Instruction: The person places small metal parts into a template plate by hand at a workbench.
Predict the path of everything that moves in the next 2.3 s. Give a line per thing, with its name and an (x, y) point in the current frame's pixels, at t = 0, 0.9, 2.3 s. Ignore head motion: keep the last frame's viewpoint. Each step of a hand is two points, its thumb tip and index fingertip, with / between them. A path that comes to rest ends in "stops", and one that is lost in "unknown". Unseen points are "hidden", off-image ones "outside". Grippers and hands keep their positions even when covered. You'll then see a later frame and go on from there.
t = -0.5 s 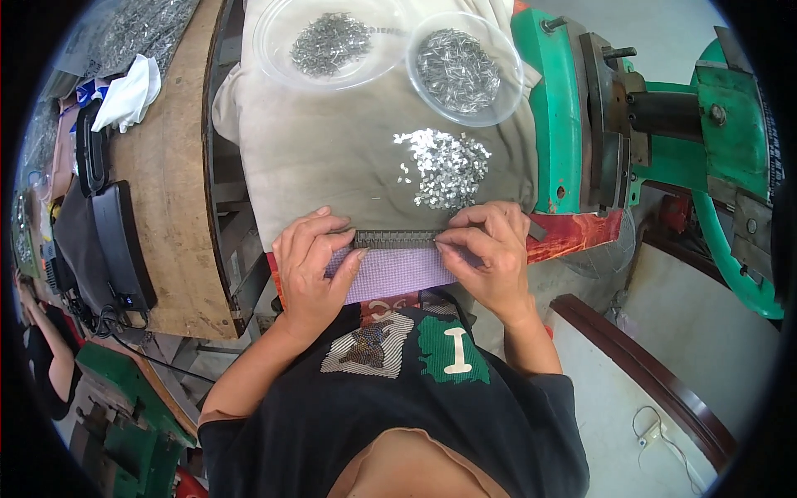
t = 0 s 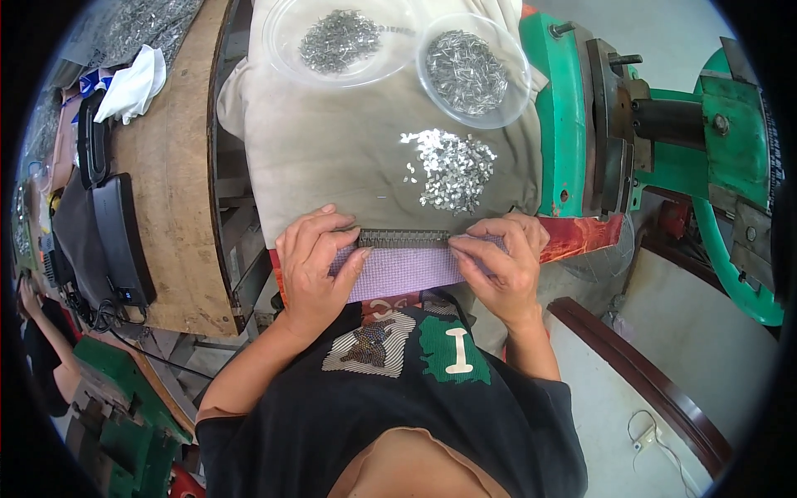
flat dark metal cover strip: (534, 230) (527, 226) (383, 241)
left hand: (362, 253)/(353, 238) (360, 257)/(351, 244) (338, 238)/(327, 239)
right hand: (457, 255)/(459, 244) (523, 235)/(537, 222) (428, 252)/(429, 229)

